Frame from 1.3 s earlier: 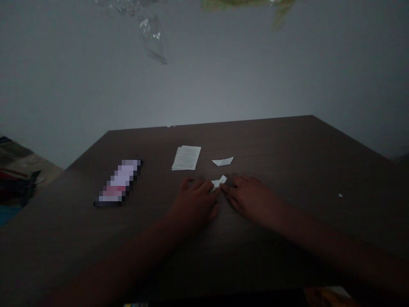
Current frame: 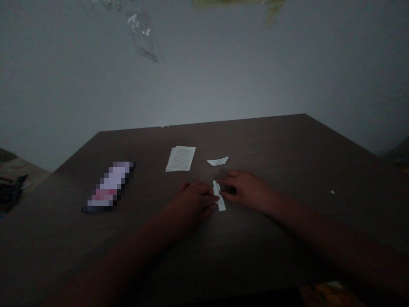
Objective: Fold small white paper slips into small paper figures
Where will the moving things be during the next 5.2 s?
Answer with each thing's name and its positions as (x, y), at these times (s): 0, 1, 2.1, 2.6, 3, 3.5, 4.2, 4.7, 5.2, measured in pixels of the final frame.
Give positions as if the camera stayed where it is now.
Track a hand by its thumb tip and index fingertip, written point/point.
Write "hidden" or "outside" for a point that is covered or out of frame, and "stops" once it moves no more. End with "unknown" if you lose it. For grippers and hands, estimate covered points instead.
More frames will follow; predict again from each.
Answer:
partly folded white paper slip: (219, 196) (219, 197) (219, 197) (219, 196) (220, 196) (220, 197) (217, 193) (215, 196) (216, 205)
right hand: (221, 193)/(216, 188) (227, 204)/(225, 196) (228, 206)/(226, 200) (226, 205)/(226, 200) (220, 188)/(226, 187) (220, 179)/(225, 179) (218, 196)/(215, 190) (224, 188)/(224, 182) (220, 194)/(223, 187)

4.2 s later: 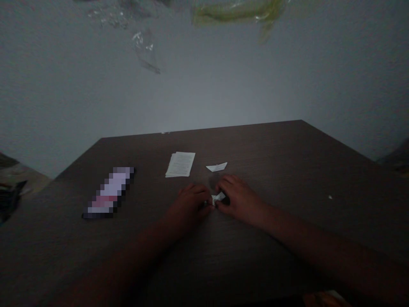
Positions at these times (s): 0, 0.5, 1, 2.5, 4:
partly folded white paper slip: (217, 199) (214, 202) (216, 210) (216, 208) (210, 199)
left hand: (208, 207)/(210, 208) (204, 213)/(211, 208) (208, 215)/(217, 207) (206, 216)/(217, 206) (200, 203)/(209, 194)
right hand: (218, 202)/(215, 196) (224, 194)/(223, 188) (219, 200)/(222, 193) (227, 187)/(225, 184) (221, 204)/(220, 203)

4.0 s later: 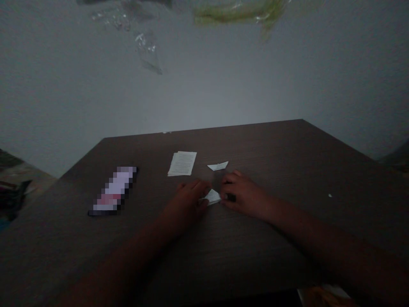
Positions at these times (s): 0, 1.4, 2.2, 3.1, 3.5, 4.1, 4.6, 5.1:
left hand: (202, 201)/(210, 192) (203, 205)/(214, 199) (200, 206)/(207, 198) (198, 206)/(204, 201) (205, 209)/(208, 204) (200, 199)/(208, 198) (197, 197)/(201, 200) (200, 201)/(204, 196)

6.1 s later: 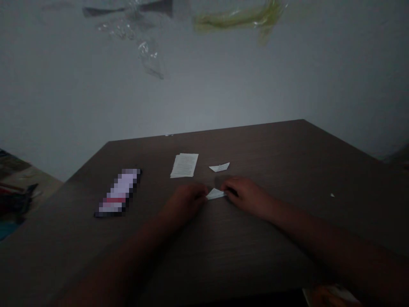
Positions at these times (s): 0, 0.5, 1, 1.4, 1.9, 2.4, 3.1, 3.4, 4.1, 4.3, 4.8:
left hand: (203, 199)/(207, 201) (203, 199)/(206, 200) (205, 199)/(207, 199) (204, 198)/(208, 199) (204, 200)/(206, 201) (206, 198)/(210, 200) (203, 195)/(210, 195) (203, 195)/(211, 194) (207, 205)/(215, 203) (208, 207)/(216, 203) (206, 210)/(216, 202)

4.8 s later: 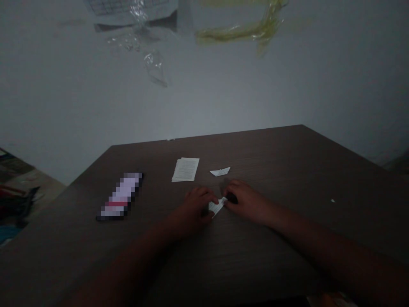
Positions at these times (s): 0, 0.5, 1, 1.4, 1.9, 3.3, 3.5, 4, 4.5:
left hand: (207, 214)/(217, 206) (208, 215)/(218, 208) (209, 215)/(220, 206) (208, 216)/(222, 207) (210, 215)/(222, 204) (210, 207)/(219, 207) (210, 209)/(219, 201) (206, 204)/(219, 203) (206, 205)/(215, 209)
right hand: (225, 202)/(225, 201) (225, 202)/(224, 201) (226, 202)/(222, 202) (226, 200)/(221, 201) (227, 203)/(221, 207) (220, 204)/(215, 208) (218, 206)/(215, 210) (217, 209)/(211, 209) (218, 211)/(216, 215)

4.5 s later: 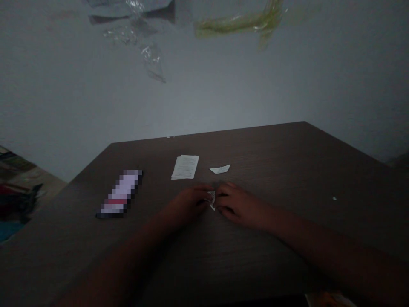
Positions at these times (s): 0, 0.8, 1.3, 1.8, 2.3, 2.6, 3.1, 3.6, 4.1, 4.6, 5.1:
partly folded white paper slip: (212, 200) (213, 203) (214, 203) (214, 204) (214, 202) (213, 200) (214, 199) (217, 209) (218, 207) stops
left hand: (205, 202)/(214, 207) (209, 206)/(215, 205) (210, 206)/(214, 207) (210, 206)/(214, 206) (208, 205)/(213, 207) (206, 202)/(209, 204) (210, 209)/(212, 205) (204, 200)/(210, 203) (204, 200)/(209, 203) (215, 215)/(214, 203) (212, 211)/(212, 203)
right hand: (218, 208)/(215, 212) (216, 204)/(214, 206) (219, 208)/(217, 204) (217, 206)/(219, 203) (214, 205)/(216, 203) (217, 207)/(218, 210) (219, 211)/(213, 213) (226, 209)/(217, 201) (232, 215)/(220, 211) stops

